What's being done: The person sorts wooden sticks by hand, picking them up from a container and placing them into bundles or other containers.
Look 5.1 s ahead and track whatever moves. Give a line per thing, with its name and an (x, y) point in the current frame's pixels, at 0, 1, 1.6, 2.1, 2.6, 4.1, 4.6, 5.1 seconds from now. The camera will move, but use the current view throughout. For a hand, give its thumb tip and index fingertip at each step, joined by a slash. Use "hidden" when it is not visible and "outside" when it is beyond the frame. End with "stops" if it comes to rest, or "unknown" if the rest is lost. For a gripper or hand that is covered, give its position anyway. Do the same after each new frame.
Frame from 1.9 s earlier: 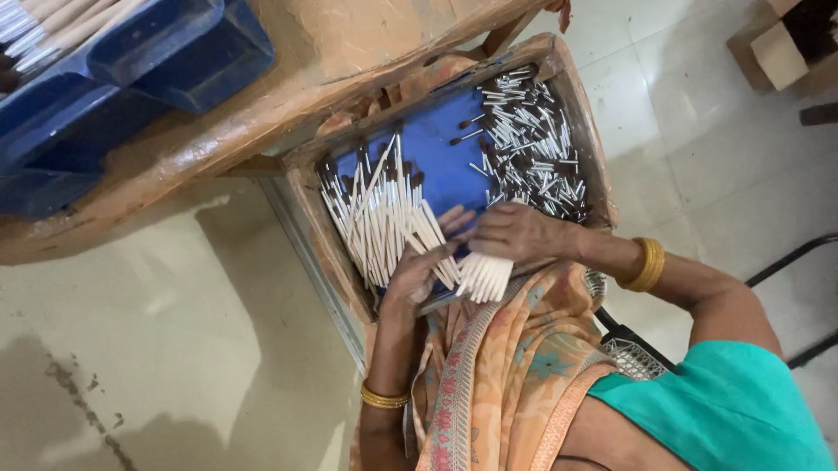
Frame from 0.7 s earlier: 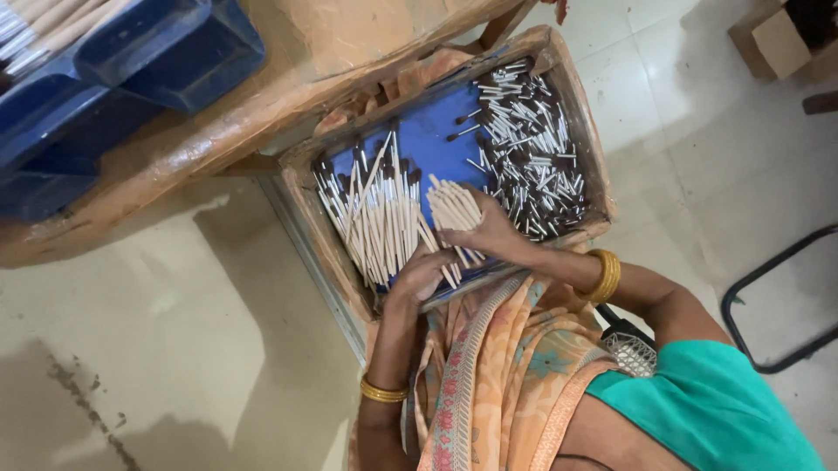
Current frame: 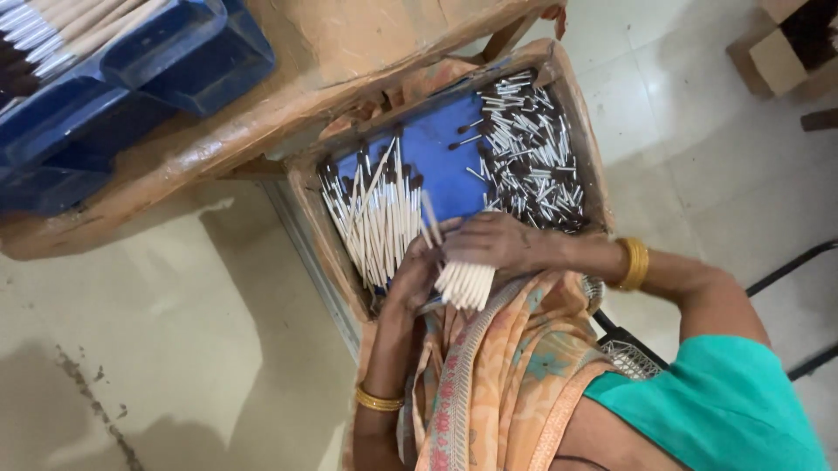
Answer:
bundle of wooden sticks: (467, 277) outside (425, 14) (386, 14) (535, 65) outside outside outside
left hand: (445, 243)/(459, 224) (441, 127)/(386, 46) (490, 35)/outside (436, 7)/outside (505, 95)/(464, 15) outside outside outside
right hand: (470, 262)/(443, 254) (411, 50)/(408, 7) (433, 85)/(388, 8) (412, 103)/(383, 5) (497, 205)/(515, 189) outside outside outside

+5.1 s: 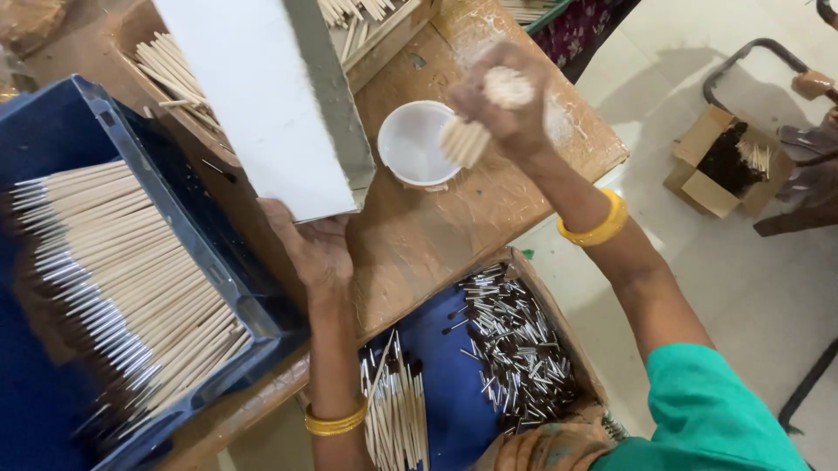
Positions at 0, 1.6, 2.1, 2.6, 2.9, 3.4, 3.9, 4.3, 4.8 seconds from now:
bundle of wooden sticks: (487, 115) (517, 37) (539, 31) (527, 21) (610, 103) (508, 331) (413, 403) (437, 419) (424, 414)
white cardboard box: (272, 92) (334, 87) (430, 133) (420, 120) (415, 125) (364, 201) (364, 201) (364, 201) hidden
left hand: (260, 209)/(280, 168) (293, 181)/(278, 161) (415, 223)/(382, 156) (410, 215)/(374, 148) (405, 211)/(369, 152) (468, 349)/(496, 344) (437, 400)/(431, 383) (463, 425)/(450, 406) (453, 418)/(446, 406)
right hand: (459, 88)/(468, 87) outside (519, 13)/(536, 11) outside/(532, 0) (595, 73)/(613, 76) (515, 396)/(504, 375) (477, 420)/(453, 436) (461, 313)/(443, 299) (462, 339)/(459, 336)

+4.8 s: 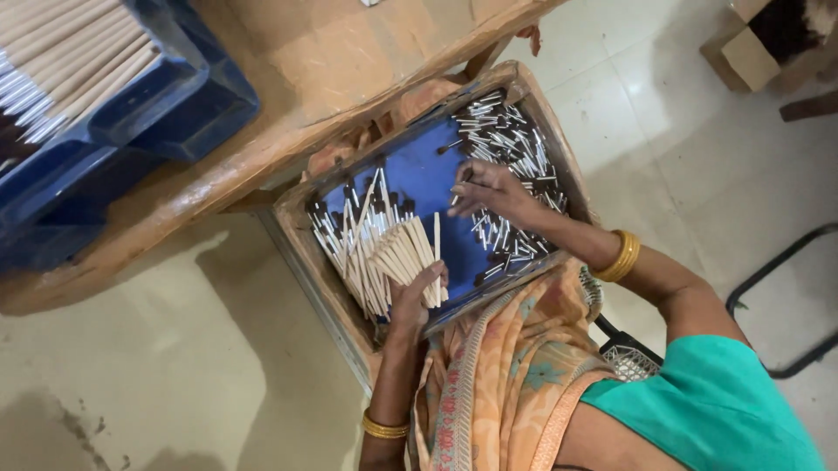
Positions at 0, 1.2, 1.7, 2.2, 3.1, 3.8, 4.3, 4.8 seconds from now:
wooden-handled paintbrush: (437, 255) (459, 252) stops
wooden-handled paintbrush: hidden hidden (444, 254) (451, 253) (426, 251) hidden hidden hidden
left hand: (439, 265)/(433, 255) (432, 263)/(407, 250) (442, 268)/(438, 253) (448, 266)/(436, 252) (432, 266)/(407, 255) (438, 271)/(435, 258) (438, 274)/(416, 264) (435, 267)/(425, 253)
right hand: (460, 186)/(457, 185) (464, 155)/(457, 142) (458, 195)/(453, 198) (464, 210)/(464, 210) (461, 176)/(461, 172) (465, 192)/(459, 200) (453, 193)/(451, 183) (448, 192)/(445, 194)

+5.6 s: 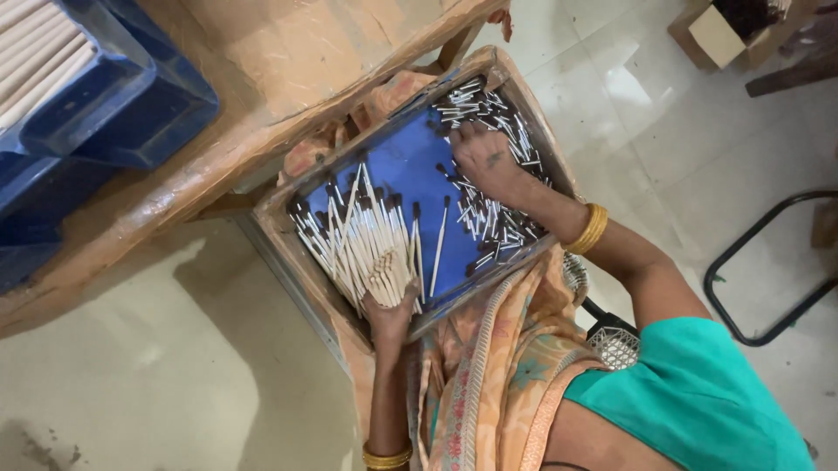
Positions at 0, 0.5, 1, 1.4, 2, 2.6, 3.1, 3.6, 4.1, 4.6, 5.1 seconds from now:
bundle of wooden sticks: (388, 279) (382, 261) (394, 264) (411, 267) (383, 265) (412, 268) (376, 279) (376, 274) (380, 252) (387, 258) (394, 270)
left hand: (414, 283)/(395, 275) (412, 264)/(398, 252) (423, 266)/(421, 253) (422, 270)/(408, 254) (414, 266)/(386, 254) (419, 275)/(407, 257) (401, 290)/(389, 283) (408, 276)/(378, 262) (411, 252)/(403, 242) (420, 257)/(412, 243) (413, 274)/(390, 262)
right hand: (463, 155)/(465, 144) (436, 169)/(438, 160) (439, 200)/(436, 203) (424, 203)/(426, 209) (422, 187)/(419, 182) (420, 218)/(424, 223) (461, 145)/(452, 134) (465, 139)/(440, 124) (433, 161)/(426, 159) (435, 194)/(432, 202) (449, 167)/(450, 157)

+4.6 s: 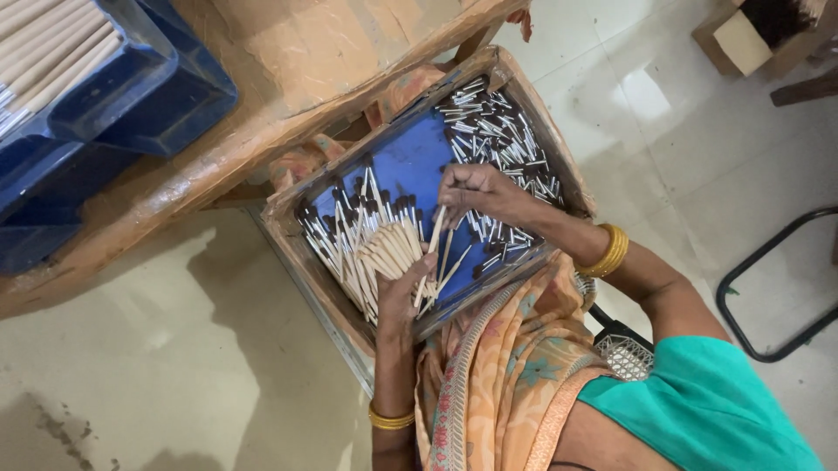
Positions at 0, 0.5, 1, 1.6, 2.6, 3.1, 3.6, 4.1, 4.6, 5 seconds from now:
bundle of wooden sticks: (395, 255) (402, 267) (394, 254) (418, 262) (391, 264) (391, 277) (387, 261) (398, 276) (391, 264) (398, 258)
left hand: (429, 256)/(421, 242) (420, 272)/(398, 260) (421, 251)/(417, 240) (433, 262)/(421, 253) (423, 262)/(420, 251) (414, 281)/(401, 277) (414, 260)/(412, 249) (419, 278)/(407, 272) (420, 263)/(409, 250) (433, 264)/(421, 249)
right hand: (446, 193)/(442, 201) (459, 166)/(461, 156) (439, 185)/(436, 187) (441, 211)/(441, 216) (435, 211)/(434, 211) (454, 181)/(433, 168) (432, 193)/(430, 198) (439, 192)/(434, 174) (430, 192)/(427, 196) (434, 214)/(434, 217)

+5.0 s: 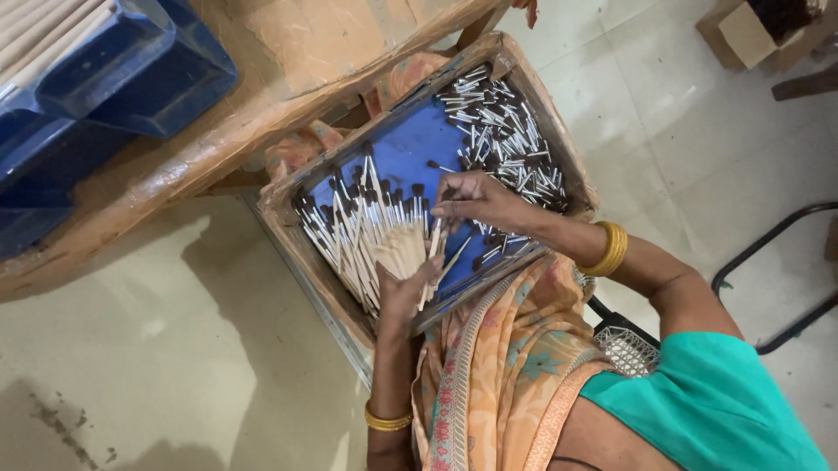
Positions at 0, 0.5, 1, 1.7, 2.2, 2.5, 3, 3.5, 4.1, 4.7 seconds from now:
bundle of wooden sticks: (402, 253) (393, 278) (393, 263) (377, 271) (394, 254) (415, 263) (403, 265) (428, 273) (383, 255) (376, 261)
left hand: (438, 259)/(426, 244) (418, 282)/(395, 277) (424, 259)/(419, 249) (407, 275)/(367, 277) (424, 251)/(423, 240) (429, 255)/(419, 244) (430, 263)/(430, 250) (436, 265)/(422, 251) (411, 251)/(386, 242) (399, 271)/(390, 261)
right hand: (439, 208)/(439, 211) (455, 163)/(438, 156) (439, 197)/(437, 199) (459, 124)/(450, 111) (440, 192)/(434, 196) (439, 201)/(439, 206) (446, 206)/(442, 209) (445, 191)/(447, 194) outside (450, 136)/(451, 127)

